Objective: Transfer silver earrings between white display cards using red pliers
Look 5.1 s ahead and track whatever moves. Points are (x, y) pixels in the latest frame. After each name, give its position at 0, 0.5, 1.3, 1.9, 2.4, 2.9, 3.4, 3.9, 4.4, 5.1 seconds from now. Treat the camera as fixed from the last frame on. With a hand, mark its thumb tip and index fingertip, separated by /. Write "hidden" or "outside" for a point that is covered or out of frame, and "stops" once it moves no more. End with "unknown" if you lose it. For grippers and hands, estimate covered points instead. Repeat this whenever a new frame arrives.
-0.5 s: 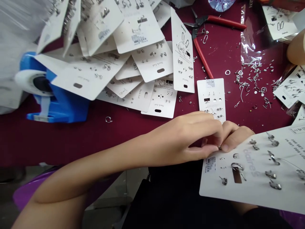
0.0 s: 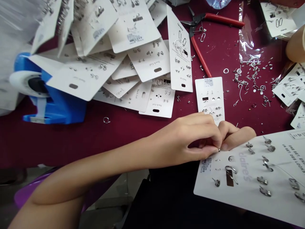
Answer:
white earring display card: (255, 172) (261, 173) (268, 94) hidden hidden hidden hidden hidden hidden hidden
white earring display card: (180, 52) (180, 52) (180, 52) (185, 58) hidden (271, 126) (278, 118) (279, 119) (279, 119) (259, 111)
red-handled pliers: (203, 32) (203, 32) (203, 32) (203, 32) (203, 32) (203, 32) (203, 32) (210, 31) (212, 30) (209, 27)
silver link earring: (203, 37) (203, 37) (203, 37) (203, 37) hidden hidden hidden hidden hidden (210, 94)
left hand: (215, 146)/(215, 154) (212, 148)/(212, 158) (191, 77)/(190, 85) (180, 81)/(173, 65) unknown
right hand: (231, 158)/(226, 154) (225, 153)/(219, 153) (244, 123)/(257, 113) unknown

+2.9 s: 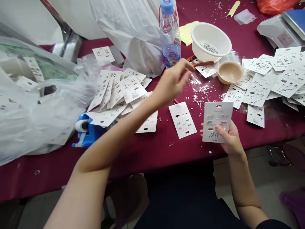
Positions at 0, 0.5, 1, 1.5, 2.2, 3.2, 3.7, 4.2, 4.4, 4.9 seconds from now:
white earring display card: (217, 122) (225, 116) (225, 116) (225, 116) (201, 114) (185, 110) (180, 114) (182, 114) stops
silver link earring: hidden hidden hidden hidden (169, 111) (170, 125) (168, 127) stops
left hand: (189, 75)/(194, 73) (164, 84)/(168, 85) (166, 99)/(172, 98) (169, 97)/(170, 98) (168, 112)/(168, 111) (171, 125)/(167, 126) (173, 125)/(168, 125) (173, 127)/(173, 127) (172, 127)/(173, 126) (173, 128)/(171, 122)
right hand: (215, 124)/(212, 116) (229, 115)/(222, 108) (228, 116)/(223, 107) (225, 116)/(223, 106) (199, 115)/(200, 102) (176, 123)/(181, 110) (174, 124)/(174, 112) (176, 121)/(178, 111) (179, 121)/(184, 108) (176, 122)/(181, 111)

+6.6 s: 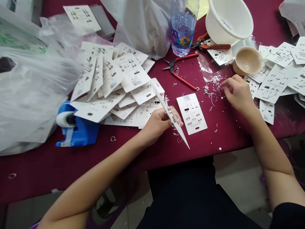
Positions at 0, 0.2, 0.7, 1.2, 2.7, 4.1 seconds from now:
white earring display card: (170, 114) (168, 110) (168, 108) (167, 108) (165, 126) hidden
left hand: (182, 120)/(171, 123) (181, 119)/(170, 121) (180, 118)/(170, 120) (178, 118)/(170, 119) (173, 127)/(170, 132) unknown
right hand: (226, 88)/(220, 89) (226, 84)/(220, 84) (222, 84)/(218, 86) (221, 86)/(220, 88) (177, 130)/(179, 131) (177, 134)/(180, 134)

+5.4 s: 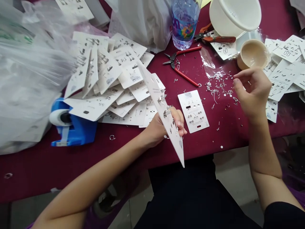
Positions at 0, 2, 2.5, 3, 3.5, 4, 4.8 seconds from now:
white earring display card: (163, 109) hidden hidden (159, 109) (190, 95) (271, 78) (269, 82)
right hand: (233, 81)/(232, 80) (177, 129)/(178, 129) (176, 130)/(177, 133) (178, 129)/(180, 131) (199, 119)/(185, 115) (244, 103)/(252, 98) (241, 104)/(246, 97)

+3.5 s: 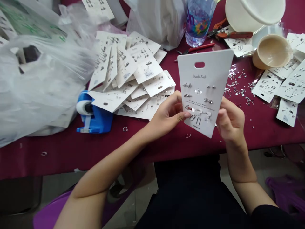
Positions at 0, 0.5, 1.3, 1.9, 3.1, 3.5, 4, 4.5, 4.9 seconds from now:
white earring display card: (203, 90) (295, 74) (291, 80) (248, 86) (219, 93) (219, 92) (217, 94) (219, 94) (219, 96)
silver link earring: hidden (245, 96) (246, 95) (214, 108) hidden hidden hidden hidden hidden
left hand: (194, 113)/(188, 109) (192, 100)/(188, 101) (185, 82)/(187, 80) (203, 114)/(195, 112) (206, 124)/(205, 125) (202, 122)/(201, 125) (205, 125)/(202, 128) (207, 127)/(206, 126) (206, 127)/(207, 126)
right hand: (210, 114)/(197, 110) (260, 102)/(269, 96) (255, 103)/(262, 96) (226, 115)/(232, 104) (208, 127)/(201, 112) (206, 126)/(205, 114) (206, 123)/(206, 111) (211, 121)/(204, 113) (211, 123)/(205, 112)

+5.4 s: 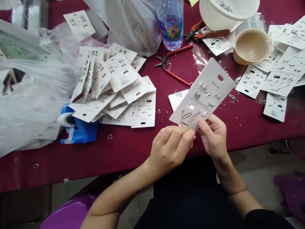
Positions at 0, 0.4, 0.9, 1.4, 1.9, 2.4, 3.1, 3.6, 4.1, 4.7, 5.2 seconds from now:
white earring display card: (204, 95) (281, 118) (301, 128) (299, 136) (299, 136) (298, 137) (230, 162) (195, 157) (193, 161) (188, 162) (190, 165)
left hand: (192, 134)/(192, 132) (203, 90)/(205, 92) (208, 78)/(213, 83) (213, 76)/(218, 82) (217, 70)/(221, 73) (216, 70)/(220, 72) (196, 137)/(190, 137) (173, 134)/(172, 136) (172, 139)/(172, 141) (173, 141)/(171, 143) (176, 145)/(171, 145)
right hand: (199, 118)/(193, 117) (252, 126)/(249, 126) (282, 128)/(263, 129) (282, 132)/(269, 133) (282, 129)/(270, 134) (281, 131)/(265, 135) (208, 143)/(199, 148) (178, 143)/(170, 144) (175, 139)/(174, 142) (173, 142)/(171, 145) unknown

